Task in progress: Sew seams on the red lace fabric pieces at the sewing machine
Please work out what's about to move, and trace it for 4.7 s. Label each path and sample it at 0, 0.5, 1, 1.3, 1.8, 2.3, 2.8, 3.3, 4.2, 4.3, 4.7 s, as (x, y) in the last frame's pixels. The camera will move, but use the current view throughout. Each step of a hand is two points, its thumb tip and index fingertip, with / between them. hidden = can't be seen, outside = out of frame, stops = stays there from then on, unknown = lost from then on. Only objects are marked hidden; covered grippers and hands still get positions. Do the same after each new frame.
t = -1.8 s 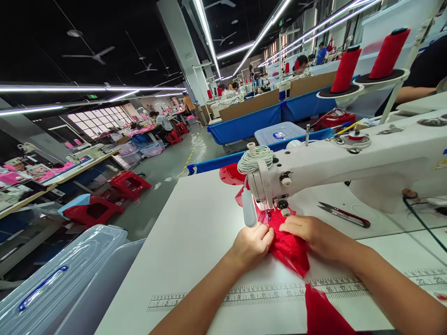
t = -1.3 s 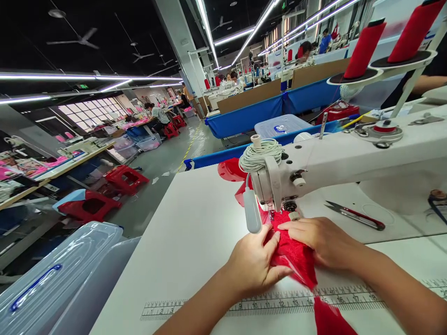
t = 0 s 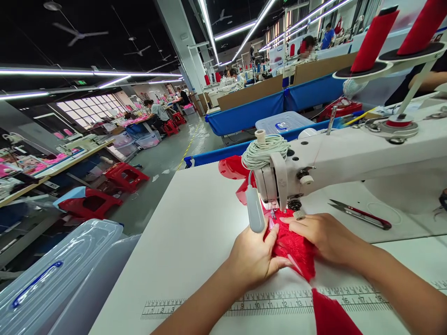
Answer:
red lace fabric piece: (293, 246) (294, 245) (294, 245) (295, 245) (292, 242) (289, 240) (290, 239) (294, 237) (287, 225) stops
left hand: (298, 270)/(278, 229) (301, 278)/(279, 230) (292, 259)/(278, 247) (299, 275)/(281, 238) (303, 283)/(281, 234) (300, 276)/(278, 230) (292, 256)/(277, 234) (275, 241)/(276, 249) (276, 234)/(280, 239) (272, 230)/(279, 238) (280, 228)/(281, 233)
right hand: (296, 237)/(301, 244) (294, 237)/(302, 243) (296, 236)/(301, 246) (299, 235)/(302, 245) (299, 231)/(302, 241) (305, 230)/(301, 239) (300, 236)/(288, 233) (321, 235)/(310, 241) (293, 233)/(296, 240) (297, 232)/(296, 236) (298, 231)/(297, 235)

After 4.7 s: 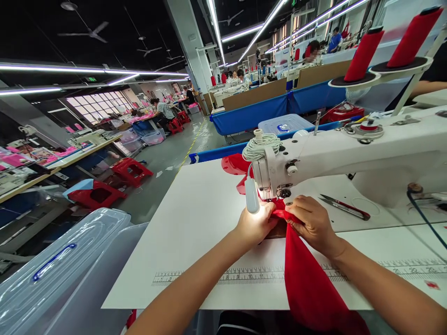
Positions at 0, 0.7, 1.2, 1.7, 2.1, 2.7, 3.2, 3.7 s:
red lace fabric piece: (279, 209) (279, 211) (280, 220) (282, 225) stops
sheer red fabric panel: (310, 290) (308, 290) (302, 287) stops
left hand: (273, 215)/(273, 219) (270, 218)/(266, 228) (266, 221)/(274, 226) (269, 228)/(271, 238) (281, 253)/(275, 239) (283, 260)/(270, 236) (286, 262)/(275, 236) (284, 258)/(274, 235)
right hand: (286, 214)/(285, 218) (283, 218)/(284, 226) (285, 223)/(278, 219) (294, 219)/(286, 229) (296, 225)/(283, 228) (300, 230)/(284, 229) (300, 230)/(287, 231) (300, 227)/(282, 225)

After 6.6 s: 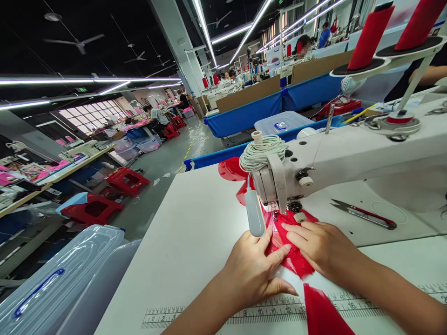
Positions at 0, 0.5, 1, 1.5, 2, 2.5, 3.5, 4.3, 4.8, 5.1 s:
red lace fabric piece: (291, 244) (291, 244) (291, 242) (288, 238) (290, 238) (289, 234) (288, 224) (288, 220) (283, 222) (284, 223)
sheer red fabric panel: (323, 315) (323, 315) (323, 315) (323, 315) (323, 315) (323, 315) (323, 315) (322, 311) (319, 307) (320, 304)
left hand: (303, 301)/(288, 247) (303, 299)/(288, 247) (302, 292)/(286, 242) (300, 282)/(282, 234) (309, 302)/(283, 236) (307, 294)/(283, 233) unknown
right hand: (303, 242)/(293, 245) (301, 239)/(287, 236) (300, 233)/(286, 231) (295, 234)/(283, 225) (300, 235)/(283, 230) (296, 231)/(282, 226) (301, 243)/(283, 236) (312, 224)/(293, 218) (308, 233)/(303, 245) (308, 234)/(303, 244)

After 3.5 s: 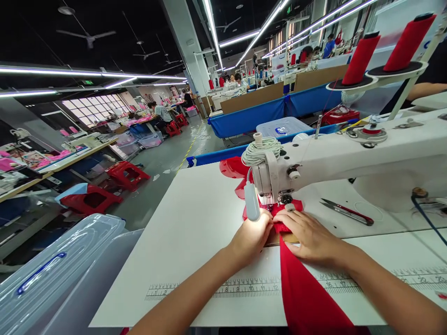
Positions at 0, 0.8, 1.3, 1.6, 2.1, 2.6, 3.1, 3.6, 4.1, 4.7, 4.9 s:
red lace fabric piece: (280, 216) (281, 213) (276, 214) (276, 214) (275, 214) (275, 213) (275, 211) (272, 209) (269, 206) stops
sheer red fabric panel: (306, 293) (303, 286) (302, 284) (302, 281) (301, 280) (300, 281) (298, 274) stops
right hand: (290, 233)/(276, 226) (301, 217)/(285, 211) (297, 225)/(293, 234) (297, 225)/(293, 233) (295, 225)/(290, 230) (290, 220)/(289, 226) (295, 220)/(283, 221) (289, 224)/(280, 232) (289, 222)/(278, 227) (289, 220)/(274, 219) (289, 218)/(273, 216)

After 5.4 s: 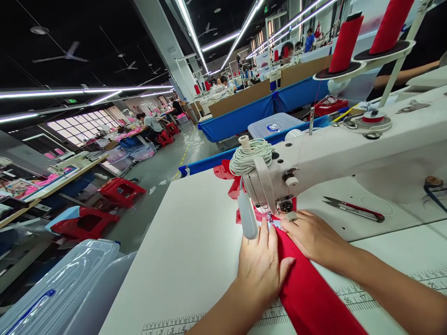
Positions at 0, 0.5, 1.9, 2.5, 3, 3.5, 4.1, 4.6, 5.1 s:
sheer red fabric panel: (310, 290) (305, 309) (315, 309) (297, 302) (302, 310) (300, 303) (317, 319) (287, 298) (295, 306)
right hand: (291, 226)/(282, 232) (303, 267)/(297, 276) (328, 321)/(329, 295) (311, 302)/(314, 308) (315, 282)/(300, 276) (311, 272)/(299, 269) outside unknown

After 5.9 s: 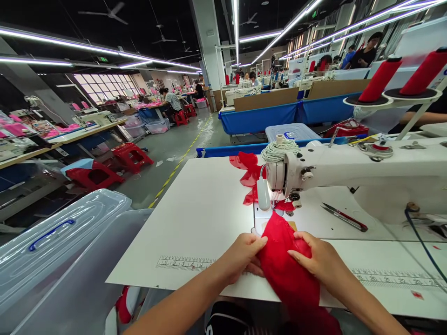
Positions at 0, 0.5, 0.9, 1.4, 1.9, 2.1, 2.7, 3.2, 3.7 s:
sheer red fabric panel: (289, 267) (290, 259) (290, 265) (291, 263) (288, 268) (289, 268) (293, 266) (292, 265) (300, 265)
left hand: (274, 237)/(269, 255) (272, 244)/(264, 252) (270, 246)/(264, 249) (264, 247)/(262, 250) (264, 232)/(270, 238) (268, 230)/(272, 235) (270, 231)/(277, 226) (269, 234)/(278, 225) (282, 245)/(286, 253)
right hand: (289, 249)/(291, 240) (298, 223)/(309, 229) (296, 232)/(294, 229) (295, 224)/(300, 234) (288, 241)/(292, 247) (285, 247)/(281, 245) (292, 226)/(293, 227) (297, 224)/(294, 224) (314, 244)/(312, 246)

